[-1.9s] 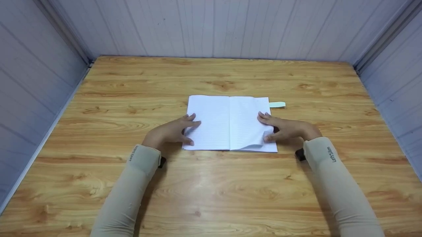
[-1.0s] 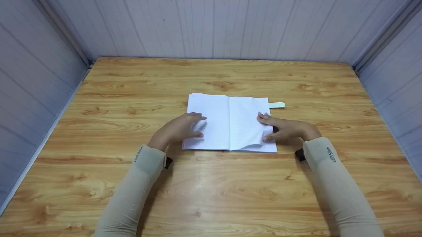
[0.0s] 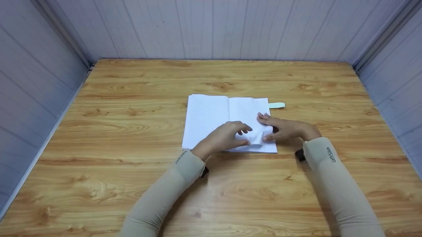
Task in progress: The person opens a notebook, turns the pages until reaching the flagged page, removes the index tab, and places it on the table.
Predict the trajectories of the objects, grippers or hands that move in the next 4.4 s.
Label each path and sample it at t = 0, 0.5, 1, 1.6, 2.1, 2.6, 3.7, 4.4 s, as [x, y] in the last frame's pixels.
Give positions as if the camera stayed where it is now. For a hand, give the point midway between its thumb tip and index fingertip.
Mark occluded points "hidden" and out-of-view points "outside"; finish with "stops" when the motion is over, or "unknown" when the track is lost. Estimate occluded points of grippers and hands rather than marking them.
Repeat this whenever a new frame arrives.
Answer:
white lined notebook page: [250, 122] [250, 122] [250, 122] [250, 120] [251, 113] [240, 109] [227, 115] [216, 115]
left hand: [248, 136] [256, 141] [253, 139] [251, 133] [246, 120] [235, 109] [219, 112] [207, 118]
right hand: [258, 126] [258, 127] [258, 127] [261, 123] [268, 115] unknown

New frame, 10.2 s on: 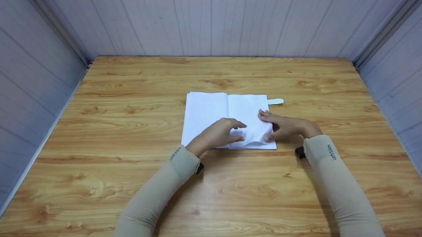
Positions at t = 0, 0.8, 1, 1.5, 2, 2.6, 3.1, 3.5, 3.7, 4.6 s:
white lined notebook page: [250, 120] [249, 119] [249, 119] [250, 116] [250, 113] [242, 107] [231, 111] [225, 113] [223, 112] [212, 116]
left hand: [243, 132] [255, 139] [254, 138] [252, 131] [247, 118] [231, 106] [220, 105] [213, 106] [209, 106] [201, 121]

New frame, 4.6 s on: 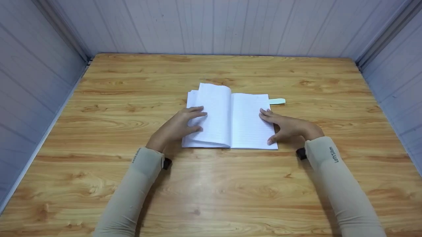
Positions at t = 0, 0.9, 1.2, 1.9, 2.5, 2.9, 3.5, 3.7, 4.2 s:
left hand: [202, 120] [194, 131] [194, 131] unknown

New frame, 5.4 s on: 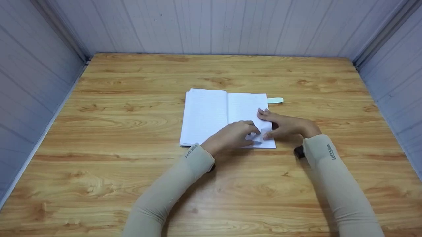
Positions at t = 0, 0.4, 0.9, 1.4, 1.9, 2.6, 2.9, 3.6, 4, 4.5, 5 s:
white lined notebook page: [249, 118] [249, 118] [249, 114] [249, 109] [246, 107] [233, 108] [228, 109] [218, 109] [215, 112] [208, 118] [205, 119]
left hand: [255, 138] [253, 134] [251, 126] [248, 114] [240, 108] [222, 106] [217, 105] [209, 110] [204, 116] [199, 125] [192, 128]
right hand: [258, 124] [259, 125] [263, 120] [268, 112] [263, 118] unknown

